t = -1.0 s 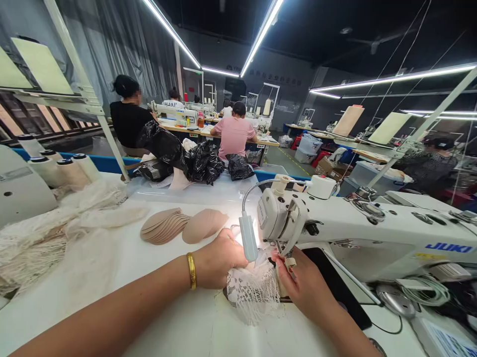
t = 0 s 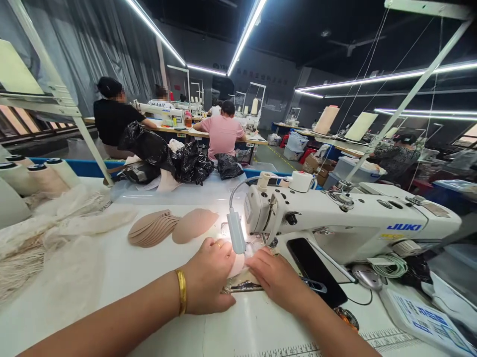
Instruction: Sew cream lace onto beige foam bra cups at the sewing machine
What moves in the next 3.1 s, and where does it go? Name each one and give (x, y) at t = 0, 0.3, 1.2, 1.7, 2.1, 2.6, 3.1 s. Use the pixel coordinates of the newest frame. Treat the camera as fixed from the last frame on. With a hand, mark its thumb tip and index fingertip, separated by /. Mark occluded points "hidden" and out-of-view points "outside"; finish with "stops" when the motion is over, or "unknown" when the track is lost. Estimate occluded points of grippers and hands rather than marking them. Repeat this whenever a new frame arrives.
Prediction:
left hand: (232, 298)/(227, 276) (214, 284)/(220, 283) (229, 266)/(235, 268) unknown
right hand: (256, 267)/(250, 271) (266, 268)/(258, 275) (260, 259)/(249, 257) (261, 261)/(249, 256) (264, 252)/(257, 251) (266, 253)/(259, 251) (262, 260)/(255, 259)

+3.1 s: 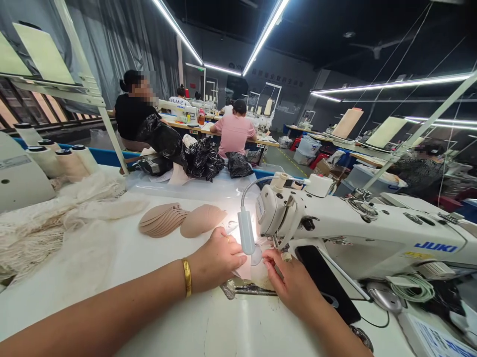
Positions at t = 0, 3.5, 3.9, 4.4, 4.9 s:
foam bra cup with cream lace: (244, 262) (231, 220) stops
cream lace piece: hidden (187, 316) (189, 322) (179, 340) (211, 289)
beige foam bra cup: hidden (162, 225) (174, 243) (207, 279) (216, 279)
left hand: (227, 263)/(233, 266) (146, 223)/(163, 214) (166, 230)/(166, 232) (203, 309)/(221, 272) (198, 288)/(191, 300)
right hand: (269, 262)/(262, 261) (212, 284)/(216, 285) (222, 274)/(223, 273) (212, 297)/(215, 280) (240, 283)/(226, 289)

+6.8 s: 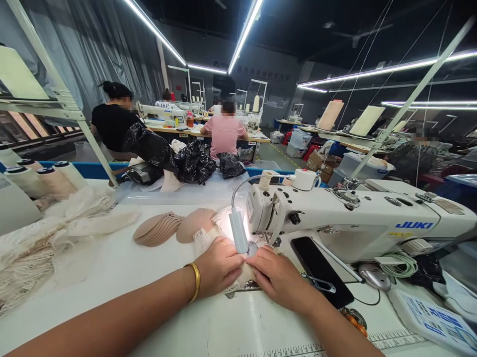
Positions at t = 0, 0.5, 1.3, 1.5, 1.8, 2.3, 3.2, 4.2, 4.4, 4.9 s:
cream lace piece: (227, 258) (228, 251) (231, 276) (203, 285) (193, 317) (211, 341) (214, 325) (248, 313) (249, 312) (248, 304)
beige foam bra cup: (241, 268) (240, 261) (231, 280) (206, 292) (203, 317) (218, 345) (227, 341) (245, 282) (246, 281) (245, 274)
right hand: (258, 268)/(246, 268) (258, 268)/(246, 270) (234, 276)/(234, 257) (225, 287)/(228, 262) (222, 324)/(224, 291) (234, 338)/(241, 295) (243, 349)/(256, 275) (263, 263)/(248, 266) stops

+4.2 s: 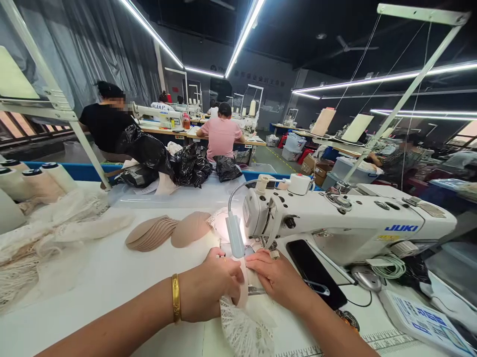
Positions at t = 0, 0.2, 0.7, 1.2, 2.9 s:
cream lace piece: (244, 319) (245, 318) (244, 310) (241, 293) (240, 263)
beige foam bra cup: (241, 288) (242, 286) (241, 279) (238, 273) (238, 261)
left hand: (233, 309)/(232, 313) (231, 308)/(232, 312) (223, 295)/(230, 300) (223, 275)/(222, 284) (235, 272)/(238, 271)
right hand: (259, 267)/(244, 271) (260, 266)/(244, 268) (262, 268)/(245, 268) (257, 278)/(243, 288) (255, 278)/(243, 264)

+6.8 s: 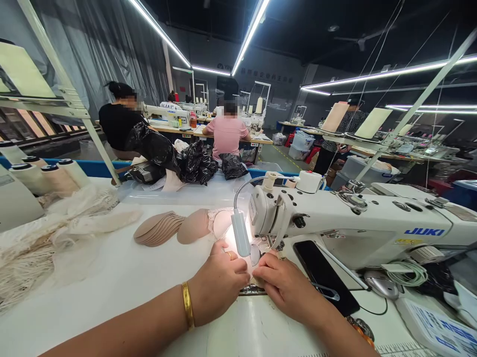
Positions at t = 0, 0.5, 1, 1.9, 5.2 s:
cream lace piece: (247, 266) (237, 249) (222, 231) (215, 237) hidden
beige foam bra cup: (246, 268) (235, 251) (222, 235) (218, 240) hidden
left hand: (233, 281)/(237, 287) (232, 253)/(236, 260) (214, 252)/(219, 259) (234, 270)/(238, 275) unknown
right hand: (269, 276)/(256, 284) (265, 270)/(249, 265) (265, 269)/(251, 265) (264, 267)/(251, 265) (306, 282)/(296, 280)

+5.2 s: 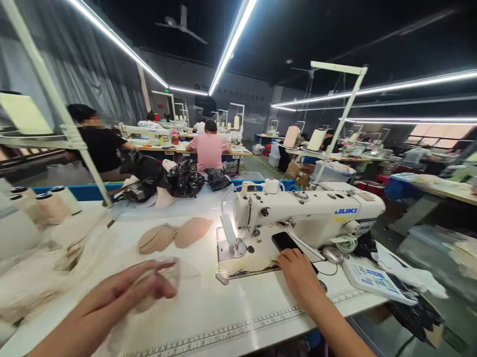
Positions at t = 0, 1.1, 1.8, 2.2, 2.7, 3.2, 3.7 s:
cream lace piece: hidden (211, 296) (214, 325) (208, 318) (212, 308) (217, 320) (216, 312)
beige foam bra cup: hidden hidden hidden hidden (154, 242) (220, 299) (220, 300)
right hand: (283, 264)/(276, 264) (261, 282)/(254, 271) (229, 281)/(218, 285) (221, 274)/(221, 271) (223, 267)/(220, 272) (224, 270)/(222, 269) (234, 272)/(231, 262)

